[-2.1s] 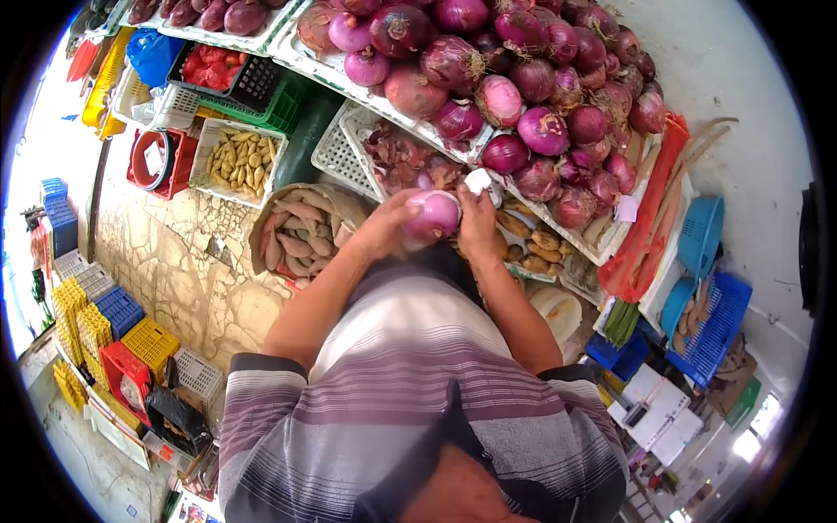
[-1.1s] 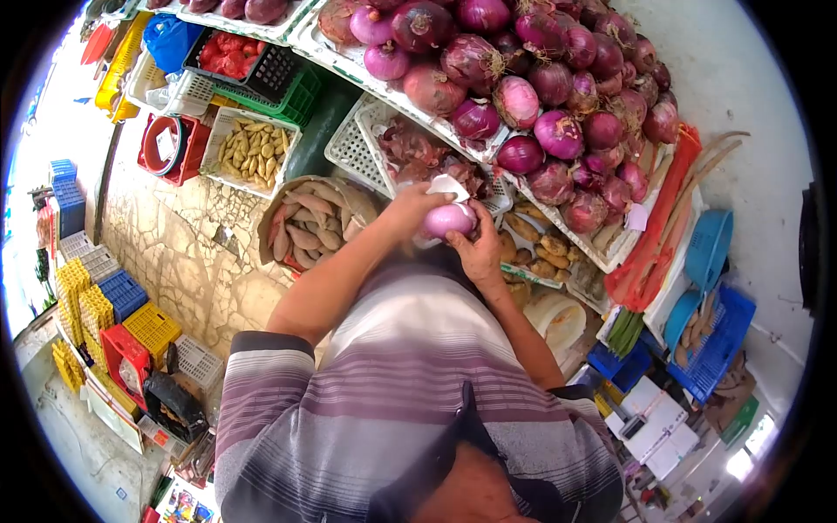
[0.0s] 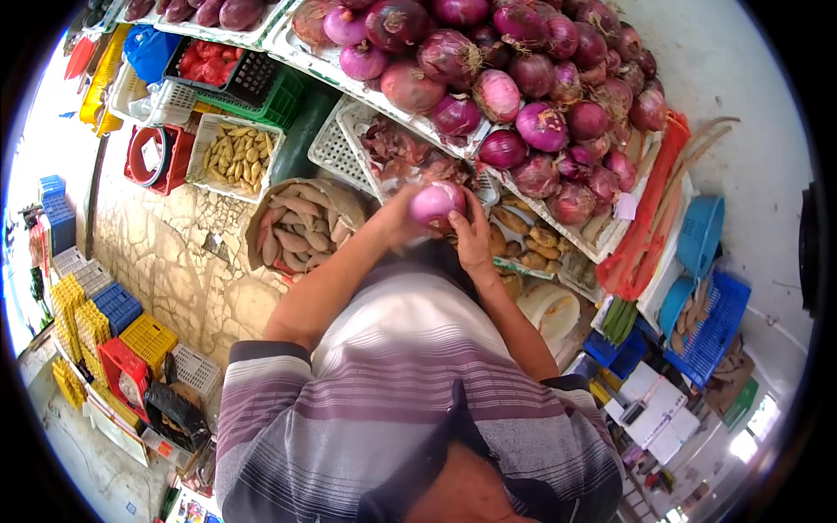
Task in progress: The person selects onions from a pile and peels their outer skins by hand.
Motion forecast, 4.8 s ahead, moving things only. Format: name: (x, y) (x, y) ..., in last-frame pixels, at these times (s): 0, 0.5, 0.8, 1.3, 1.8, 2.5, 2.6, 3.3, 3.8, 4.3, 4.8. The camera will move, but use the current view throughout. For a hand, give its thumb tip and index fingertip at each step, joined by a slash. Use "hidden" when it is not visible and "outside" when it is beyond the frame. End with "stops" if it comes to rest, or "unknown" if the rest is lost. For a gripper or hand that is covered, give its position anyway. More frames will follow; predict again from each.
light purple peeled onion: (437, 205) (439, 208) (443, 212) (439, 224) (429, 231) (427, 205) (427, 206) (430, 211) (425, 209) (425, 212) (434, 212)
left hand: (424, 181)/(442, 187) (428, 193)/(442, 188) (439, 203)/(443, 186) (444, 226)/(444, 193) (425, 219)/(430, 208) (420, 194)/(424, 184) (424, 200)/(425, 187) (430, 200)/(427, 188) (426, 196)/(422, 189) (429, 200)/(420, 191) (430, 198)/(432, 185)
right hand: (451, 214)/(460, 189) (454, 211)/(456, 188) (460, 202)/(458, 187) (446, 191)/(445, 188) (447, 191)/(440, 191) (443, 206)/(451, 182) (445, 206)/(451, 184) (456, 194)/(448, 182) (450, 203)/(453, 187) (454, 200)/(449, 187) (468, 196)/(463, 188)

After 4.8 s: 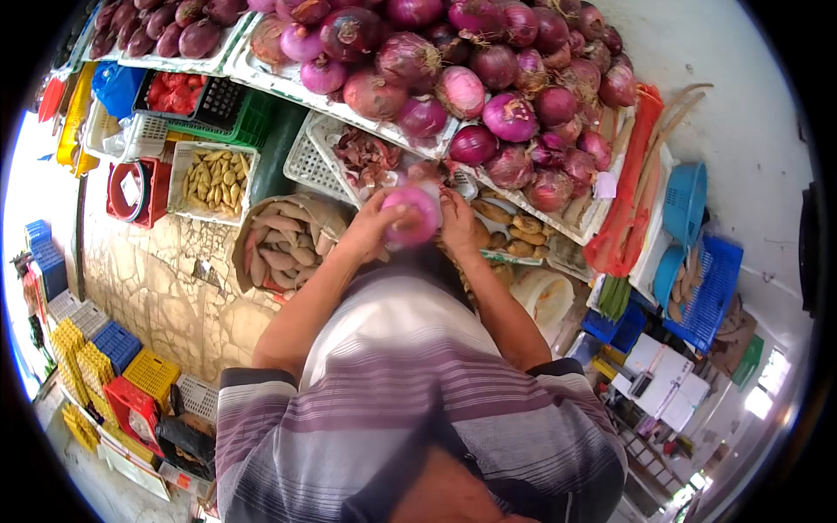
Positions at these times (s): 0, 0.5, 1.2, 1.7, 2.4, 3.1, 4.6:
light purple peeled onion: (411, 216) (404, 219) (394, 224) (378, 216) (401, 222) (489, 22) outside
left hand: (404, 204)/(405, 190) (404, 212)/(404, 185) (396, 223)/(397, 192) (360, 191)/(368, 188) (386, 198)/(398, 201) (323, 123)/(328, 125) (280, 77)/(281, 79)
right hand: (443, 196)/(437, 188) (434, 199)/(436, 190) (441, 192)/(440, 186) (428, 211)/(427, 211) (401, 229)/(407, 194) (505, 0)/outside outside

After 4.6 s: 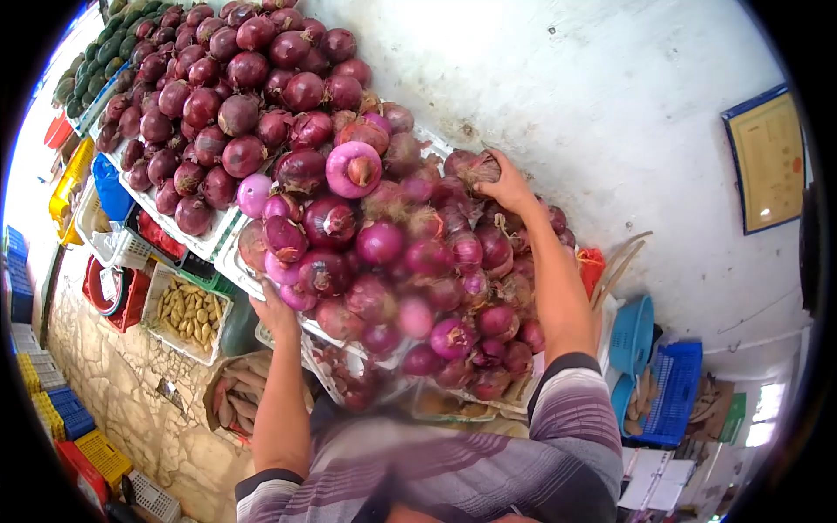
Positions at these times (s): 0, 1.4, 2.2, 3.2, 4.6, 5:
dark red onion with papery skin: (473, 171) (385, 403) (375, 399) (374, 403) (384, 408) (383, 413)
left hand: (262, 280)/(263, 278) (372, 396)/(372, 385) (381, 426)/(364, 389) (382, 423)/(359, 393) (357, 397)/(345, 380) (375, 420)/(369, 396)
right hand: (477, 186)/(490, 149) (388, 401)/(387, 379) (385, 379)/(381, 376) (381, 392)/(374, 384) (396, 405)/(390, 390) (394, 417)/(385, 396)

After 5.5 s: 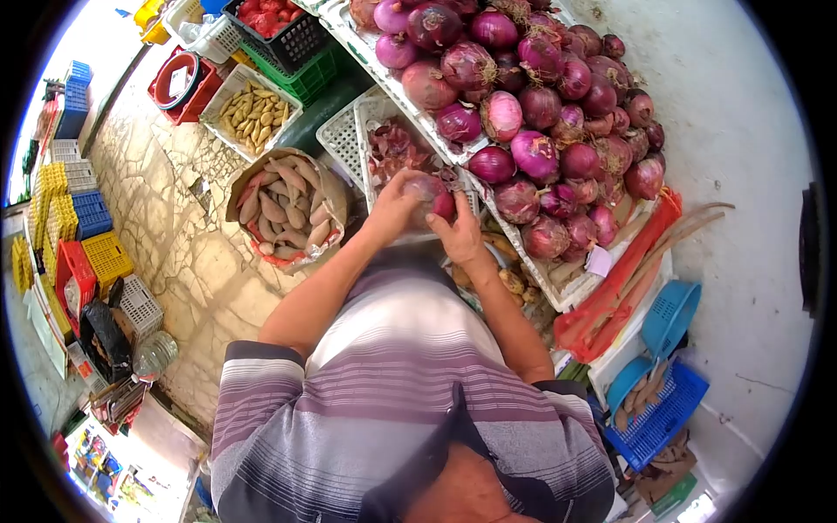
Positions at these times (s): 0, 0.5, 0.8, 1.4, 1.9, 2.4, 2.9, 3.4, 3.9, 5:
dark red onion with papery skin: (429, 201) (419, 215) (410, 212) (397, 207) (411, 211) (414, 208) (419, 209) (405, 192) (405, 191) (408, 186)
left hand: (421, 195)/(426, 177) (415, 187)/(421, 187) (397, 181)/(416, 187) (376, 183)/(401, 190) (401, 189)/(414, 184) (403, 194)/(408, 175) (406, 187)/(411, 179) (389, 174)/(404, 167) (400, 179)/(399, 163) (401, 173)/(400, 158)
right hand: (432, 213)/(446, 187) (441, 187)/(435, 194) (440, 193)/(446, 198) (429, 202)/(432, 192) (434, 199)/(428, 186) (433, 211)/(434, 198) (438, 220)/(440, 217) (445, 220)/(445, 210) (420, 206)/(427, 189) (421, 214)/(426, 208)

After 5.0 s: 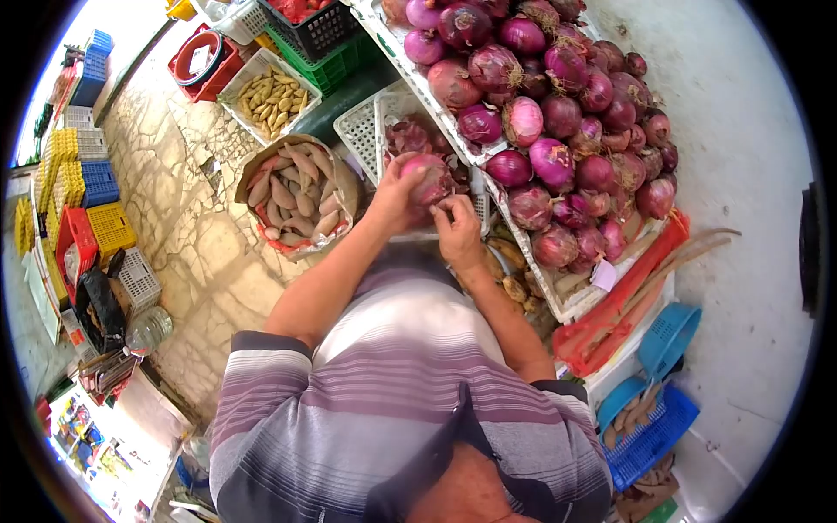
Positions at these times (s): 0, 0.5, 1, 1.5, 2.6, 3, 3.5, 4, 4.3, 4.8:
dark red onion with papery skin: (425, 180) (434, 186) (430, 183) (428, 180) (437, 199) (448, 205) (439, 202) (439, 211) (436, 204) (457, 213)
left hand: (420, 167)/(419, 152) (424, 165)/(436, 161) (424, 167)/(428, 157) (424, 168)/(420, 154) (426, 169)/(439, 168) (443, 198)/(451, 180) (427, 175)/(445, 176) (428, 180)/(445, 184) (428, 181)/(444, 186) (446, 182)/(458, 181)
right hand: (435, 210)/(441, 204) (451, 197)/(455, 187) (445, 207)/(445, 202) (442, 199)/(453, 191) (455, 195)/(455, 181) (474, 183)/(450, 189) (441, 209)/(453, 181) (465, 195)/(455, 194) (430, 222)/(451, 186) (441, 235)/(479, 192)

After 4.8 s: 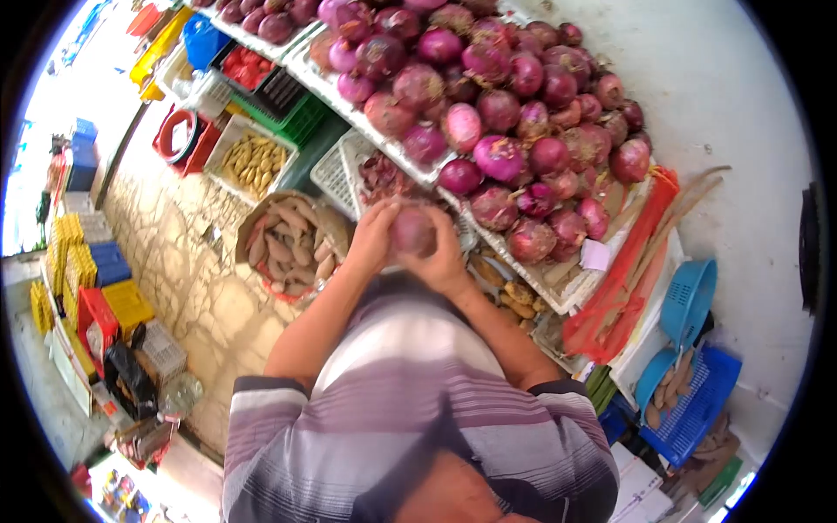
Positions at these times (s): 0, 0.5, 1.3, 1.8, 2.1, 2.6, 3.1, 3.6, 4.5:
dark red onion with papery skin: (412, 231) (423, 231) (423, 223) (424, 216) (424, 214) (422, 209) (422, 211) (419, 209) (445, 206)
left hand: (395, 206)/(408, 201) (405, 215)/(410, 202) (419, 223)/(416, 191) (415, 218)/(414, 187) (415, 213)/(413, 184) (412, 206)/(412, 180) (416, 209)/(415, 184) (403, 196)/(412, 179) (430, 212)/(428, 185)
right hand: (401, 256)/(425, 207) (414, 254)/(438, 205) (416, 248)/(441, 208) (415, 240)/(445, 200) (416, 240)/(444, 200) (417, 239)/(439, 199) (417, 241)/(439, 199) (419, 240)/(434, 206) (444, 231)/(471, 194)

